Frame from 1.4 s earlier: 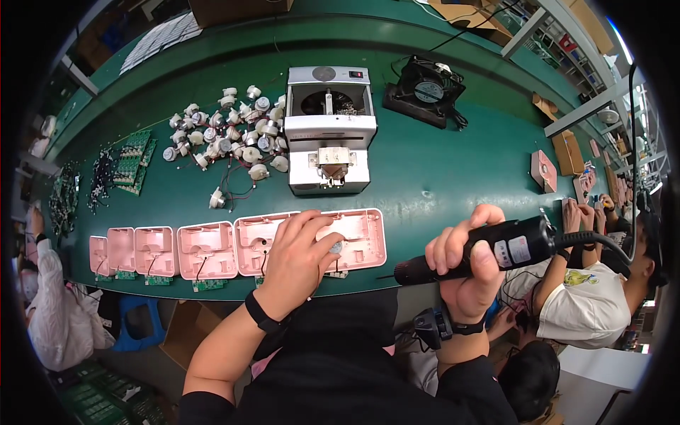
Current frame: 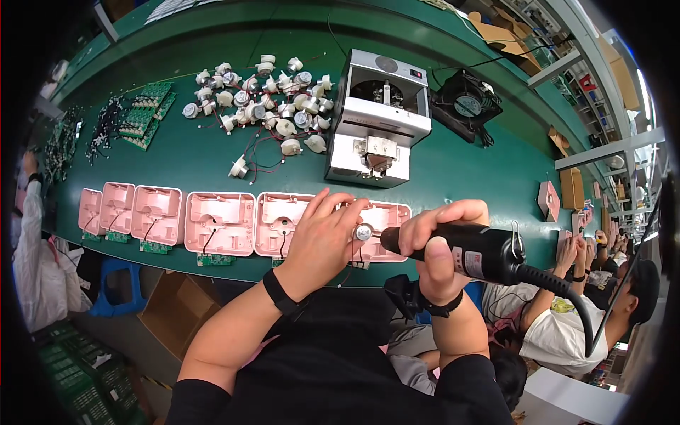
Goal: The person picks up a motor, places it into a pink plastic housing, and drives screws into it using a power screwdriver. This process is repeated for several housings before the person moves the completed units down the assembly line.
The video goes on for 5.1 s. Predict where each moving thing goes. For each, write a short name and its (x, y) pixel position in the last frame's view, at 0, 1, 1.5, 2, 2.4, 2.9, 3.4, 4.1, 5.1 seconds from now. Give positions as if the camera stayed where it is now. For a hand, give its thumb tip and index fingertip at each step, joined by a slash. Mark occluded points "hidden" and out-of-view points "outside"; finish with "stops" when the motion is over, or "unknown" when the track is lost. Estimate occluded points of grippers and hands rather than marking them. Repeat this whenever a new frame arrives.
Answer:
black power screwdriver: (462, 251) (497, 217) (486, 192) (432, 241) (411, 228) (481, 266) (500, 304) (500, 302) (419, 247)
left hand: (359, 241)/(366, 203) (359, 244)/(368, 202) (357, 243)/(364, 197) (359, 241)/(365, 197) (355, 233)/(365, 196) (354, 244)/(365, 201) (348, 260)/(352, 245) (351, 273)/(351, 262) (355, 259)/(353, 204)
right hand: (430, 244)/(447, 211) (488, 195)/(487, 166) (474, 165)/(472, 150) (385, 240)/(407, 203) (360, 225)/(387, 196) (486, 273)/(485, 220) (544, 358)/(532, 264) (553, 348)/(535, 267) (382, 250)/(405, 209)

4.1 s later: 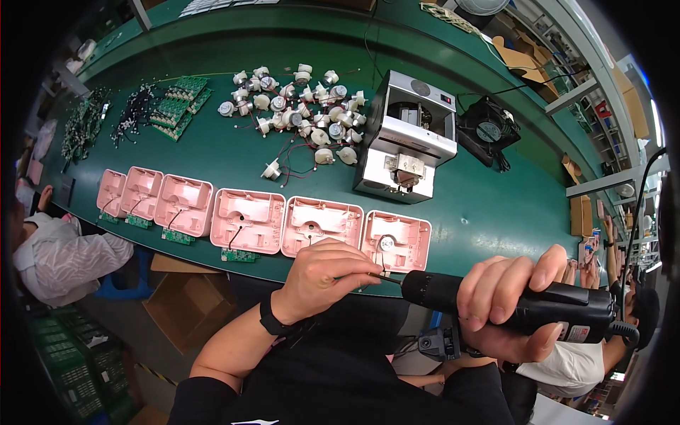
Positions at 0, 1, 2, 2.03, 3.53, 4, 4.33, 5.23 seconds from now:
black power screwdriver: (512, 304) (443, 255) (497, 173) (499, 180) (524, 303) (524, 307) (524, 313) (516, 307)
pink plastic housing: (395, 242) (395, 242) (396, 245) (395, 246) (436, 250) stops
pink plastic housing: (322, 227) (322, 227) (323, 231) (324, 231) (363, 236) stops
pink plastic housing: (248, 221) (248, 221) (246, 218) (246, 219) (285, 216) stops
small white motor with wires: (387, 242) hidden (387, 244) (386, 244) (420, 254) stops
small white motor with wires: (272, 170) (272, 170) (272, 170) (272, 170) (257, 176) (317, 221) (274, 164) (351, 234)
left hand: (372, 279)/(374, 268) (374, 267)/(378, 214) (298, 247)/(285, 219) (298, 247)/(285, 220) (253, 176)/(261, 161) (302, 202)/(325, 206) (266, 153)/(277, 154) (348, 249)/(347, 227)
right hand: (556, 343)/(542, 276) (411, 255)/(431, 221) (494, 133)/(487, 127) (502, 146)/(494, 137) (537, 325)/(532, 268) (529, 353)/(536, 284) (529, 356)/(534, 284) (496, 342)/(514, 282)

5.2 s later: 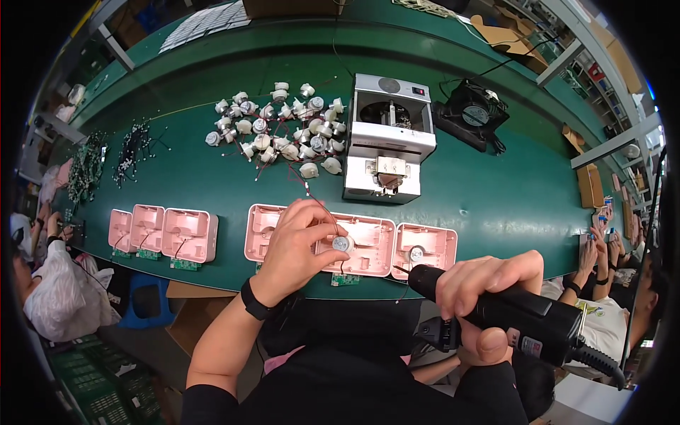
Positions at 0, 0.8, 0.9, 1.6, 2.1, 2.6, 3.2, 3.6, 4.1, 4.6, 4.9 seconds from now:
black power screwdriver: (501, 309) (457, 296) (454, 294) (404, 258) (396, 255) (402, 255) (408, 255) (408, 266) (395, 285) (409, 256) (403, 226)
left hand: (343, 258)/(339, 237) (350, 259)/(342, 239) (349, 260)/(341, 239) (352, 254)/(343, 230) (350, 254)/(342, 223) (352, 255)/(342, 223) (314, 208)/(311, 190) (294, 181)/(300, 178) (303, 191)/(308, 184) (311, 219)/(310, 191) (334, 267)/(352, 212)
right hand: (478, 351)/(501, 280) (445, 334)/(460, 254) (438, 331)/(454, 253) (367, 263)/(393, 221) (359, 256)/(386, 219) unknown

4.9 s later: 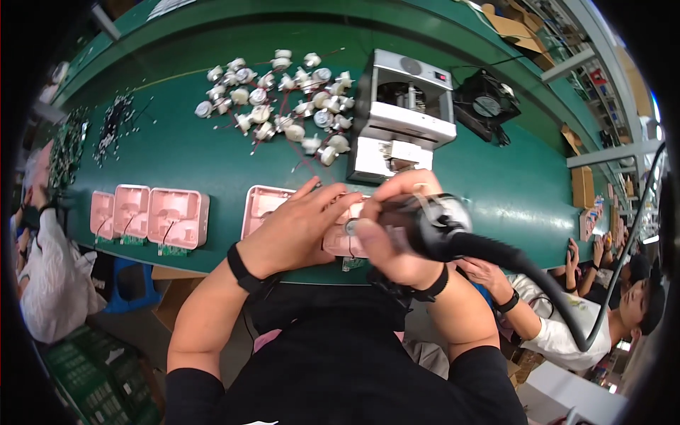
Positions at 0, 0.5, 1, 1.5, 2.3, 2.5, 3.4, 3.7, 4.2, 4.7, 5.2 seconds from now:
black power screwdriver: (423, 224) (428, 238) (435, 257) (433, 246) (433, 250) (436, 250) (431, 254) (431, 259) (449, 240) (500, 147) (431, 260)
left hand: (335, 254)/(358, 198) (339, 248)/(353, 196) (294, 171)/(299, 161) (292, 178)/(294, 174) (302, 175)/(299, 176) (307, 170)/(306, 172) (282, 135)/(291, 136) (236, 106)/(244, 97) (327, 263)/(328, 189) (337, 274)/(339, 201) (356, 257)/(354, 192)
right hand: (356, 232)/(385, 195) (363, 242)/(390, 207) (377, 258)/(406, 221) (376, 240)/(403, 212) (379, 251)/(406, 217) (379, 252)/(406, 218) (376, 255)/(403, 221) (375, 259)/(403, 223) (405, 240)/(425, 202) (486, 117)/(487, 108) (401, 277)/(420, 215)

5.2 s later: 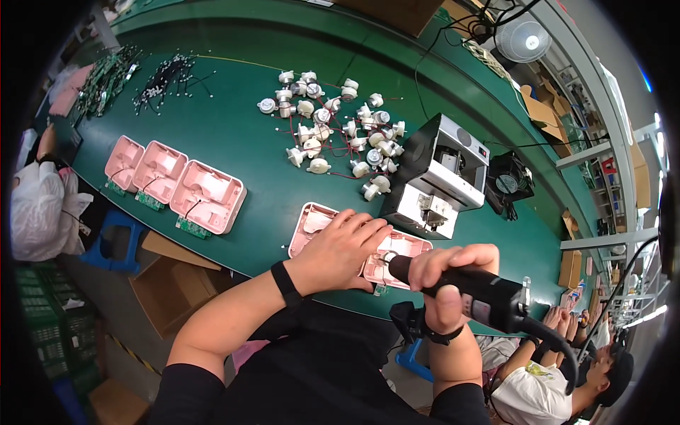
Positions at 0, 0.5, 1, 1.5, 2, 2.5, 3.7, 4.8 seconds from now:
black power screwdriver: (467, 291) (446, 277) (509, 278) (514, 262) (502, 311) (493, 319) (496, 340) (422, 265)
pink plastic housing: (320, 235) (320, 235) (328, 240) (356, 248) stops
small white motor with wires: (318, 166) (318, 166) (318, 166) (318, 166) (326, 170) (301, 209) (343, 254) (345, 244)
left hand: (370, 287)/(387, 229) (370, 290)/(389, 230) (373, 292)/(394, 233) (366, 267)/(371, 209) (322, 186)/(326, 165) (298, 198)/(298, 196) (338, 265)/(360, 234) (342, 254)/(366, 221)
right hand: (448, 298)/(462, 258) (421, 275)/(439, 247) (507, 267)/(513, 242) (528, 244)/(523, 229) (505, 318)/(509, 274) (496, 334)/(499, 286) (494, 383)/(504, 315) (379, 261)/(405, 232)

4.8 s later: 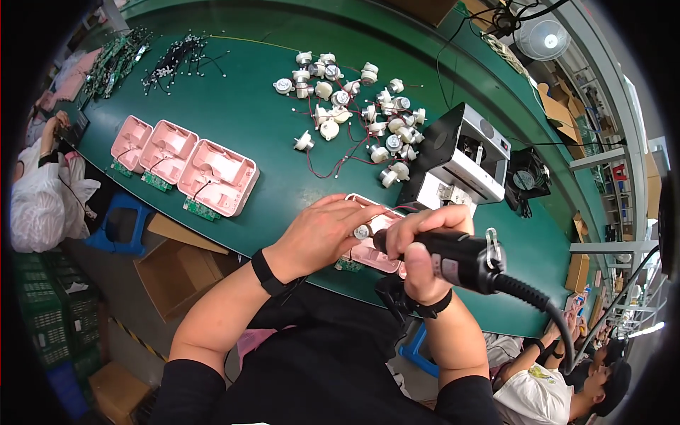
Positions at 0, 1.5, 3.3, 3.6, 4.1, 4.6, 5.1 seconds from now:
black power screwdriver: (446, 255) (539, 220) (355, 223) (284, 213) (301, 219) (309, 225) (318, 238)
pink plastic housing: (440, 261) (440, 261) (440, 261) (450, 263) (471, 282) (500, 278) (511, 284)
pink plastic housing: (372, 233) (386, 237) (382, 236) (382, 236) (382, 236) (382, 236) (471, 245)
small white motor with wires: (361, 231) (376, 239) (376, 239) (376, 239) (376, 239) (376, 239) hidden
left hand: (357, 241)/(384, 207) (369, 252)/(373, 202) (368, 284)/(363, 238) (314, 264)/(307, 254) (314, 269)/(306, 261) (323, 272)/(315, 262) (325, 280)/(318, 270)
right hand: (402, 249)/(430, 220) (557, 202)/(549, 191) (355, 246)/(380, 210) (408, 259)/(425, 269) (442, 270)/(443, 283) (500, 259)/(501, 265) (461, 239)/(463, 239)

